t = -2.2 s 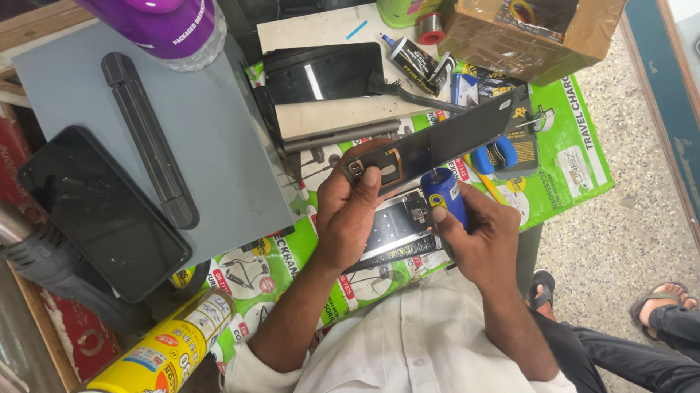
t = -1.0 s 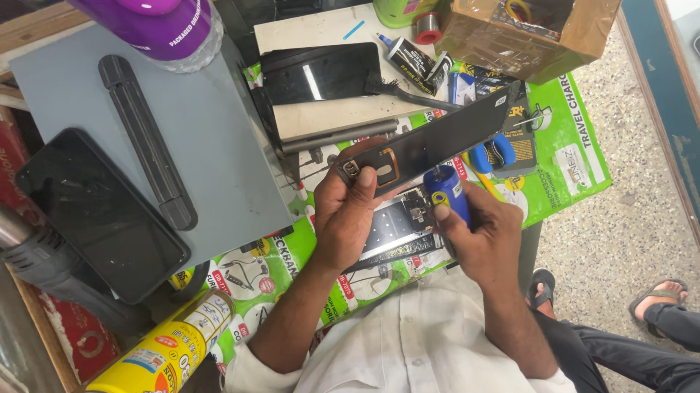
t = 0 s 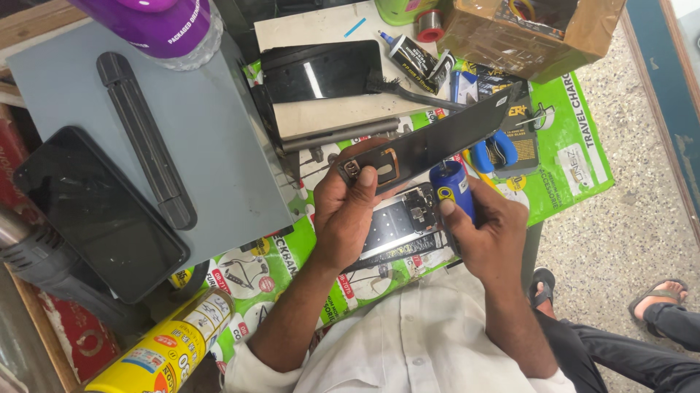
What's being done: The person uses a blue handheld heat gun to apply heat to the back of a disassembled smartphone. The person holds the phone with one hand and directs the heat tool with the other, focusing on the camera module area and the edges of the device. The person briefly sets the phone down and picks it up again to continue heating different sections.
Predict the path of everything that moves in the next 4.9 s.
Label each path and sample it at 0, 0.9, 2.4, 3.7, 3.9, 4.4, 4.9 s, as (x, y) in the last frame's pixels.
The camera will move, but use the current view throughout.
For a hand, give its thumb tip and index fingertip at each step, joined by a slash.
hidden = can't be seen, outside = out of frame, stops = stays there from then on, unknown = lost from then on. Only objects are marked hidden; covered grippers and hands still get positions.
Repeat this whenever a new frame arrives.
blue handheld tool: (454, 199) (460, 195) (461, 194) (463, 193) stops
left hand: (367, 173)/(386, 144) (364, 169)/(382, 139) (362, 172)/(381, 143) (362, 171)/(380, 142) (361, 169)/(378, 140) stops
right hand: (444, 201)/(449, 183) (449, 199)/(454, 175) (452, 198)/(458, 173) (456, 197)/(461, 176) stops

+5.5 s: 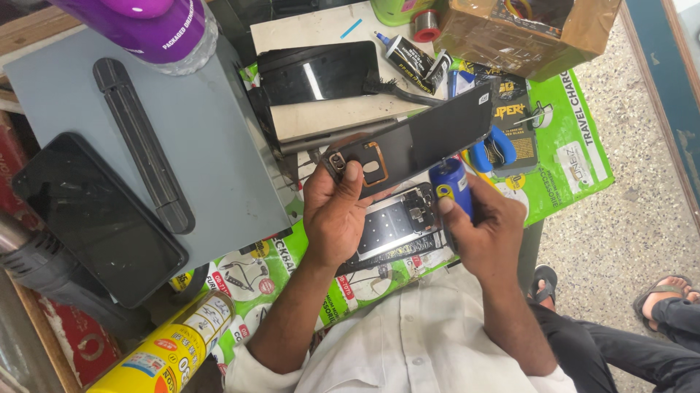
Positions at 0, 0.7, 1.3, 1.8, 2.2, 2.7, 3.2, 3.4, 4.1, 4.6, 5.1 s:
black phone back cover: (410, 143) (409, 145) (412, 141) (425, 140) (428, 140) (431, 139) (432, 139) (428, 143) (415, 148) stops
blue handheld tool: (453, 196) (460, 191) (456, 185) (464, 187) (465, 188) (463, 191) (461, 195) (474, 190) (470, 190) (463, 193) (461, 194)
left hand: (350, 166)/(369, 143) (350, 168)/(367, 142) (353, 167)/(367, 141) (362, 164)/(382, 139) (362, 162)/(382, 136) (363, 161)/(383, 136) (364, 163)/(383, 137) (361, 165)/(381, 138) (352, 170)/(370, 146) stops
right hand: (442, 200)/(449, 178) (451, 192)/(457, 172) (450, 191)/(454, 180) (457, 184)/(455, 174) (457, 183)/(455, 176) (456, 189)/(454, 179) (455, 190)/(454, 177) (466, 186)/(463, 178) (461, 193)/(464, 172) (457, 196)/(461, 174) (455, 195)/(459, 174)

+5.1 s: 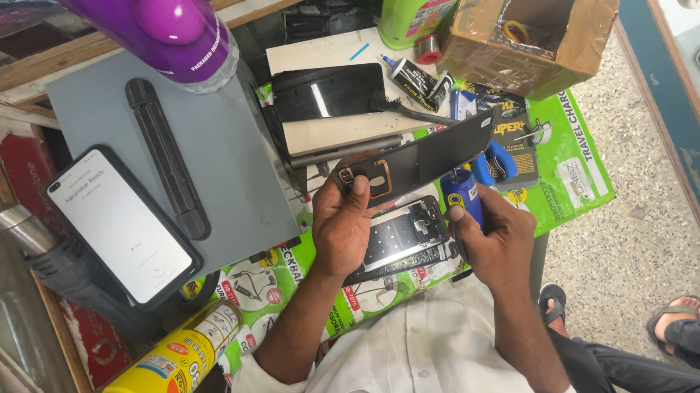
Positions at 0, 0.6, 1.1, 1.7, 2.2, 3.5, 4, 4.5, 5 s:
blue handheld tool: (463, 205) (468, 202) (471, 199) (478, 198) (469, 203) stops
right hand: (457, 205)/(461, 186) (460, 203)/(465, 184) (464, 202)/(470, 180) (470, 200)/(472, 183) (461, 205)/(465, 185) stops

